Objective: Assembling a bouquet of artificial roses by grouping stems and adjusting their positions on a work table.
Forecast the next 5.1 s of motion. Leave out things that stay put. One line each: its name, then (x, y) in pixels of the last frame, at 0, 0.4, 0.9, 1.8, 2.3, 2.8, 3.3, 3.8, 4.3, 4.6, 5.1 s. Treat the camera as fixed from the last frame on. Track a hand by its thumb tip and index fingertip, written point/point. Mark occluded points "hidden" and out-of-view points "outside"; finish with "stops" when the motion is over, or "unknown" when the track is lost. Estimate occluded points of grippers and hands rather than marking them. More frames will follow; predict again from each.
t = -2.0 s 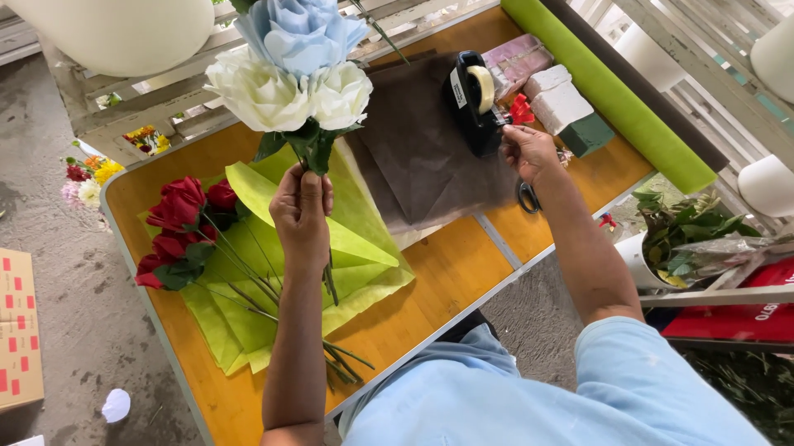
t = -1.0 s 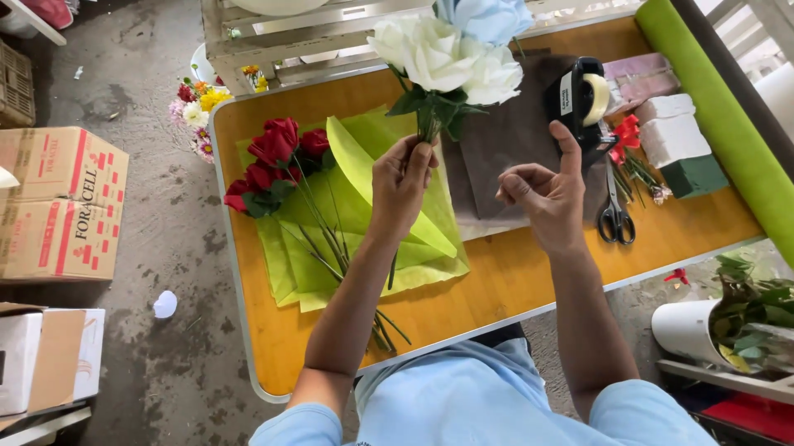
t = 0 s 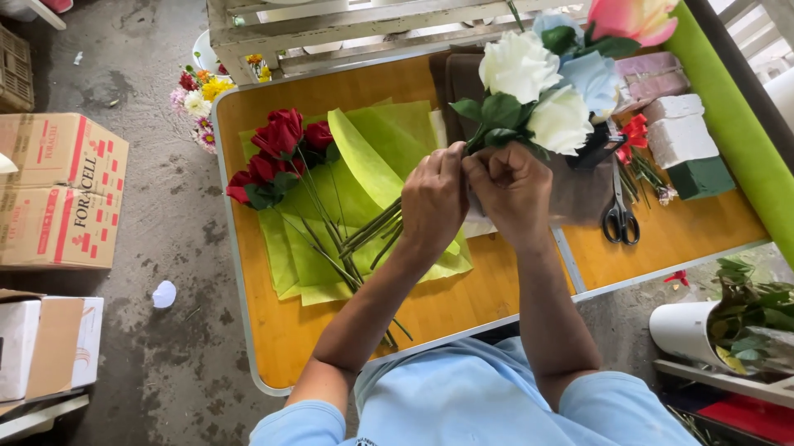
bouquet of white, blue and pink artificial roses: (527, 105) (527, 104) (535, 111) (443, 60) (562, 125) (566, 120) (555, 109) (555, 107) (553, 106) (551, 104) (541, 94)
strip of clear tape: hidden hidden hidden hidden hidden hidden (620, 115) (632, 128) (625, 138) (625, 136) (588, 165)
left hand: (461, 170)/(462, 144) (461, 165)/(463, 141) (466, 170)/(472, 146) (419, 133)/(425, 134) (518, 190)/(527, 191) (523, 192)/(527, 203) (515, 185)/(523, 187) (511, 182)/(520, 180) (506, 178)/(519, 175) (506, 179)/(518, 176) (498, 171)/(509, 173)
right hand: (472, 160)/(498, 180) (476, 162)/(499, 181) (485, 161)/(505, 181) (640, 256)/(653, 265) (639, 283)/(646, 287) (641, 124)/(630, 125) (616, 115)/(618, 125) (644, 132)/(646, 149) (642, 143)/(631, 159) (633, 150)/(633, 153) (593, 167)/(588, 170)

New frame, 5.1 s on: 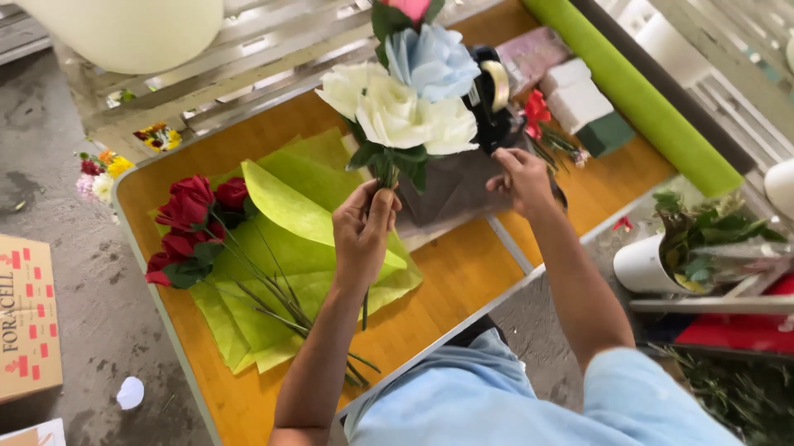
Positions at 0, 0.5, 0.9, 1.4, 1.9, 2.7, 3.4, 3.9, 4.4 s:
bouquet of white, blue and pink artificial roses: (403, 109) (438, 125) (438, 129) (455, 141) (455, 140) (432, 127) (381, 105) (357, 100) (360, 101)
strip of clear tape: (493, 151) (389, 199) (390, 189) (399, 191) (407, 189) (389, 183) (381, 179) (378, 175) (387, 173)
left hand: (388, 191)/(401, 189) (415, 214)/(384, 178) (397, 199)/(384, 165) (404, 198)/(396, 178) (405, 205)/(407, 188) (382, 194)/(384, 179) (359, 183)/(351, 172) (346, 183)/(336, 173) (354, 188)/(351, 180)
right hand: (497, 152)/(495, 154) (392, 204)/(389, 208) (394, 197)/(383, 198) (409, 199)/(399, 195) (412, 193)/(403, 200) (400, 204)/(390, 194) (399, 185)/(396, 180) (408, 180)/(410, 163) (406, 170)/(426, 165)

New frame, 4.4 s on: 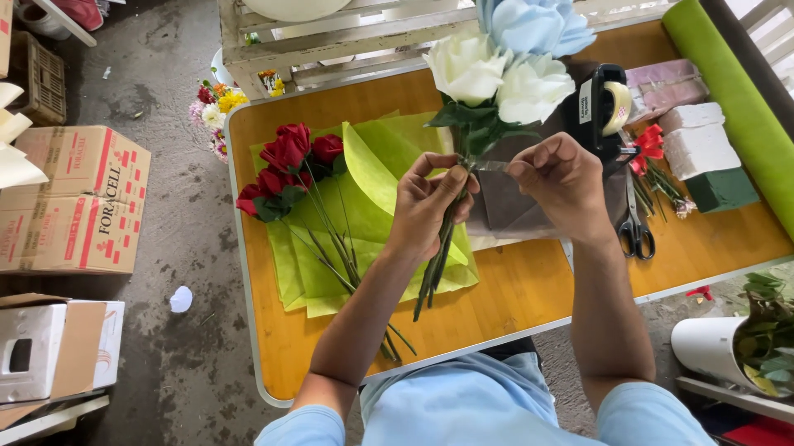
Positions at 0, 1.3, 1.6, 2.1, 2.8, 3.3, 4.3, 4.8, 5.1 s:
bouquet of white, blue and pink artificial roses: (496, 87) (544, 120) (553, 124) (506, 103) (518, 106) (587, 147) (510, 76) (480, 70) (471, 65)
strip of clear tape: (491, 166) (506, 191) (512, 198) (482, 175) (485, 182) (520, 215) (450, 156) (442, 150) (441, 150)
left hand: (461, 171)/(458, 162) (499, 206)/(494, 197) (506, 203)/(505, 202) (470, 177)/(476, 182) (467, 191)/(472, 187) (500, 219)/(513, 216) (451, 175)/(455, 149) (437, 162)/(433, 133) (436, 160)/(429, 134)
right hand: (512, 168)/(535, 168) (491, 168)/(498, 178) (497, 165)/(502, 173) (484, 159)/(487, 163) (482, 163)/(484, 142) (530, 226)/(498, 163) (447, 171)/(452, 141) (452, 161)/(453, 153) (459, 154)/(469, 152)

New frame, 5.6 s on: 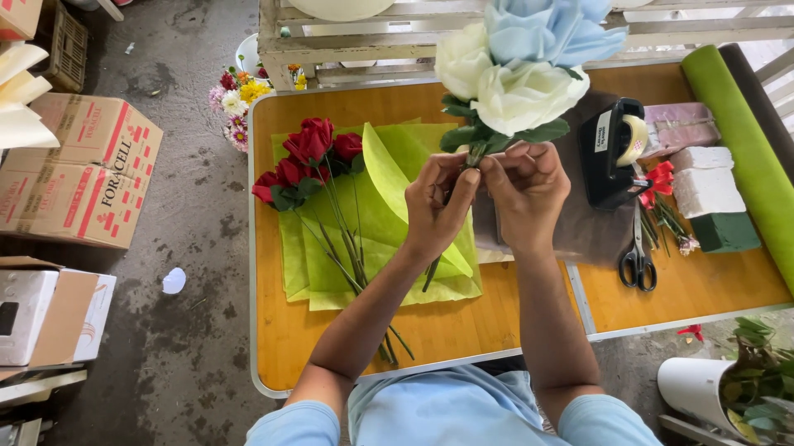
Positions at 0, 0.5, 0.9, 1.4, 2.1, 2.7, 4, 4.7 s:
bouquet of white, blue and pink artificial roses: (511, 89) (464, 90) (477, 90) (505, 105) (497, 151) (509, 182) (524, 192) (508, 181)
left hand: (473, 173)/(472, 157) (463, 170)/(481, 156) (496, 181)/(500, 189) (499, 191)/(503, 204) (465, 215)/(463, 221) (475, 234)/(462, 230) (505, 263)/(505, 283) (498, 252)/(501, 267)
right hand: (485, 159)/(509, 156) (460, 229)/(453, 228) (448, 228)/(463, 206) (455, 250)/(461, 232) (594, 227)/(596, 190) (577, 232)/(613, 181) (600, 205)/(600, 126) (592, 207)/(589, 186)

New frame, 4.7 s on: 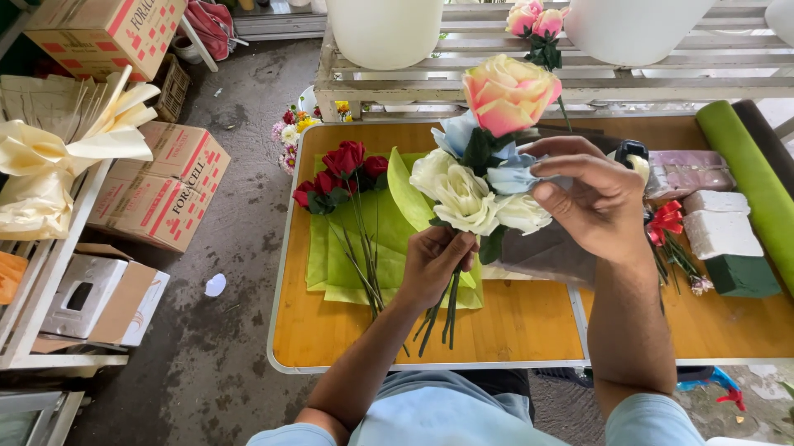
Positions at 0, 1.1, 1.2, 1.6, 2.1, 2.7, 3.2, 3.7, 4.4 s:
bouquet of white, blue and pink artificial roses: (484, 177) (480, 179) (475, 175) (476, 167) (477, 180) (474, 175) (480, 174) (449, 203) (487, 190)
left hand: (473, 235)/(477, 250) (467, 232)/(466, 235) (463, 230)/(457, 242) (460, 229)/(447, 247) (461, 233)/(458, 232) (457, 230)/(457, 219) (468, 236)/(475, 235) (433, 250)/(452, 236) (459, 243)/(469, 230)
right hand: (533, 185)/(530, 168) (480, 149)/(485, 151) (487, 145)/(502, 175) (511, 178)/(511, 167) (475, 142)/(504, 155) (501, 161)/(505, 175) (551, 131)/(560, 93) (555, 172)/(554, 143) (527, 189)/(522, 170)

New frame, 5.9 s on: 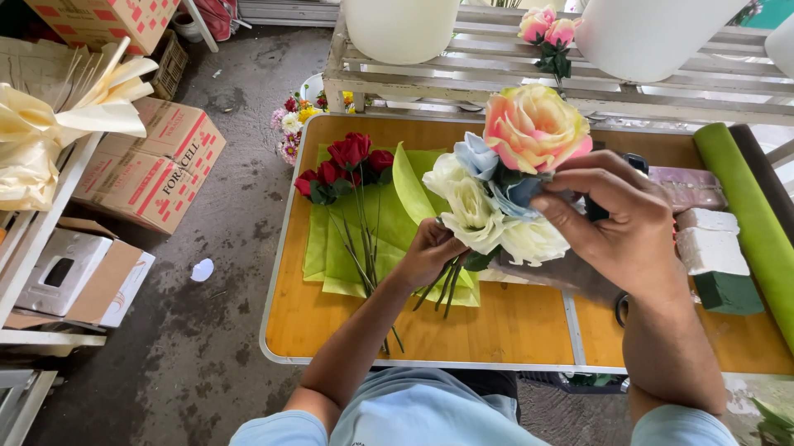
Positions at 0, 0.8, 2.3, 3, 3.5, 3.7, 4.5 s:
bouquet of white, blue and pink artificial roses: (499, 198) (490, 200) (476, 215) (489, 125) (490, 141) (486, 142) (484, 165)
left hand: (469, 242)/(479, 240) (460, 244)/(471, 225) (454, 250)/(462, 231) (479, 196)/(467, 184) (469, 208)/(471, 197) (466, 209)/(466, 197) (461, 217)/(463, 211)
right hand: (534, 202)/(547, 185) (551, 190)/(549, 178) (597, 178)/(596, 161) (619, 165)/(615, 153) (549, 177)/(569, 127) (495, 167)/(523, 120) (623, 118)/(603, 112)

